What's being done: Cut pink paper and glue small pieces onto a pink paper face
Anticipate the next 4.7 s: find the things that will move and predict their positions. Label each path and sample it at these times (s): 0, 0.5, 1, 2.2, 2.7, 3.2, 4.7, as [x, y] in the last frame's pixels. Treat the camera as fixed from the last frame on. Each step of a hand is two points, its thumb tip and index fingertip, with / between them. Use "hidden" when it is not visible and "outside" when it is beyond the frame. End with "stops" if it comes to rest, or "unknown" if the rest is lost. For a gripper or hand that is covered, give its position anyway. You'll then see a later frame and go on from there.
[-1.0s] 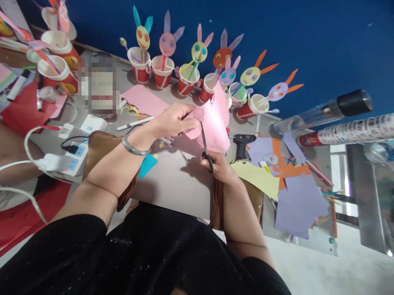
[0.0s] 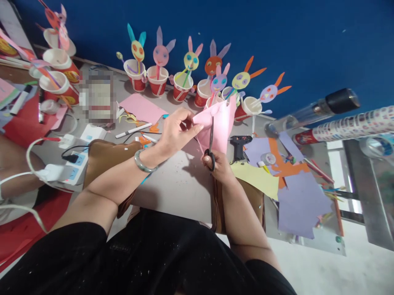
pink paper sheet: [219, 125] [216, 126] [216, 132] [217, 132] [217, 134] [216, 137] [216, 141]
left hand: [204, 126]/[192, 124] [211, 120]/[194, 131] [210, 127]/[195, 135] [213, 133]/[197, 137] [208, 132]/[195, 138] [206, 137]/[191, 141] [204, 137]/[192, 142]
right hand: [202, 156]/[206, 162] [195, 159]/[203, 164] [200, 161]/[203, 164] [202, 162]/[203, 164] [202, 163]/[204, 164] stops

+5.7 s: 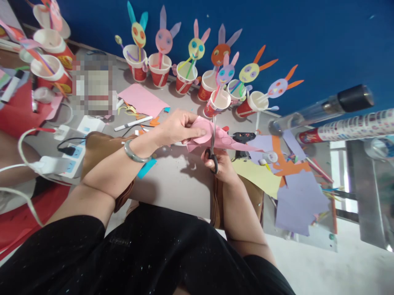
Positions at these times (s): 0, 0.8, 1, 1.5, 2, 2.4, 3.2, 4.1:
pink paper sheet: [221, 138] [222, 139] [222, 140] [221, 139] [220, 139] [223, 139] [230, 130] [231, 131]
left hand: [209, 135]/[197, 137] [207, 135]/[199, 138] [208, 135]/[197, 139] [205, 131]/[193, 137] [204, 132]/[195, 137] [214, 136]/[196, 133] [223, 121]/[207, 128] [226, 127]/[209, 133]

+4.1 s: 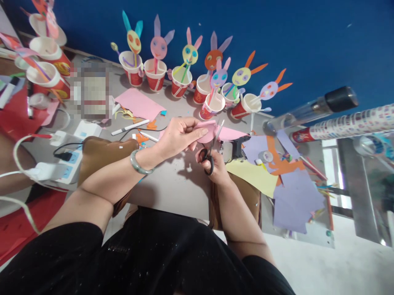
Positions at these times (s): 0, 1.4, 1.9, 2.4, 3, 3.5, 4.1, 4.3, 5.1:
pink paper sheet: [225, 134] [219, 132] [219, 136] [218, 135] [217, 136] [216, 136] [215, 137] stops
left hand: [220, 129]/[204, 136] [219, 124]/[198, 135] [216, 130]/[196, 139] [208, 129]/[192, 137] [203, 132]/[189, 138] [202, 130]/[190, 137] [199, 133]/[186, 138] [199, 131]/[189, 138] [198, 130]/[191, 138]

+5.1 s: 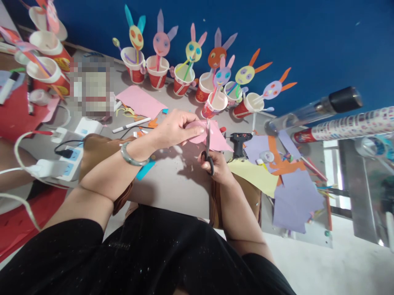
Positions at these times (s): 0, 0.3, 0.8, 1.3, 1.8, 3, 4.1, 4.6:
pink paper sheet: [215, 137] [215, 138] [214, 138] [214, 138] [213, 138] [212, 138] [209, 133] [208, 134]
round pink paper cutout: hidden hidden hidden hidden hidden [192, 135] [167, 157] [167, 157]
left hand: [201, 129]/[194, 136] [202, 131]/[191, 139] [201, 130]/[194, 137] [201, 133]/[190, 138] [199, 135]/[187, 139] [195, 136]/[187, 138] [190, 133]/[186, 128] [195, 136]/[196, 138]
right hand: [200, 165]/[202, 165] [200, 166]/[202, 165] [199, 165]/[202, 165] [200, 166]/[203, 165] [198, 167]/[200, 165] [197, 168]/[200, 166] [199, 153]/[201, 160] [194, 160]/[201, 161]

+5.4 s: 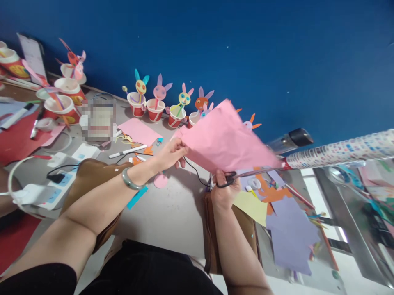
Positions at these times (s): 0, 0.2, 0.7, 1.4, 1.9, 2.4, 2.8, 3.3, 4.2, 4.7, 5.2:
pink paper sheet: [225, 141] [218, 139] [215, 146] [215, 142] [205, 148] [203, 121] [212, 139] [213, 144] [184, 139] [181, 140] [178, 136]
black-handled scissors: [237, 176] [241, 175] [248, 176] [244, 178] [243, 177] [235, 175] [232, 179] [234, 177] [193, 176] [191, 176] [199, 177]
left hand: [192, 150]/[185, 151] [186, 173]/[182, 170] [174, 191]/[171, 184] [187, 139]/[183, 122] [192, 164]/[182, 167] [197, 148]/[189, 153] [204, 165]/[202, 167] [200, 161]/[191, 160] [196, 150]/[190, 151] [199, 149]/[188, 151] [193, 145]/[188, 148]
right hand: [217, 168]/[223, 178] [222, 166]/[226, 174] [228, 166]/[232, 171] [225, 168]/[228, 180] [222, 168]/[226, 172] [216, 167]/[216, 175] [209, 171]/[216, 179] [216, 168]/[219, 174] [179, 192]/[182, 188] [179, 191]/[182, 189] [192, 182]/[188, 185]

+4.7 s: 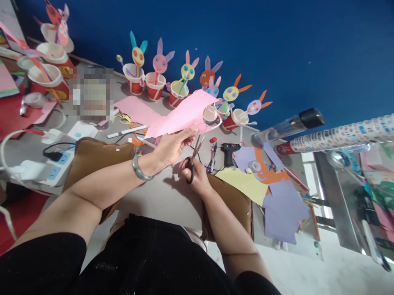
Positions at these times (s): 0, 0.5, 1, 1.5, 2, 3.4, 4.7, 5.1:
pink paper sheet: [185, 116] [181, 113] [186, 108] [193, 114] hidden [202, 128] hidden [203, 127]
black-handled scissors: [193, 157] [202, 157] [200, 155] stops
left hand: [203, 126]/[191, 129] [197, 123]/[192, 126] [190, 126]/[181, 128] [190, 131]/[184, 129] unknown
right hand: [181, 170]/[183, 169] [195, 161]/[189, 166] [183, 162]/[196, 166] [182, 164]/[195, 168] [187, 165]/[191, 168] [191, 167]/[193, 170] stops

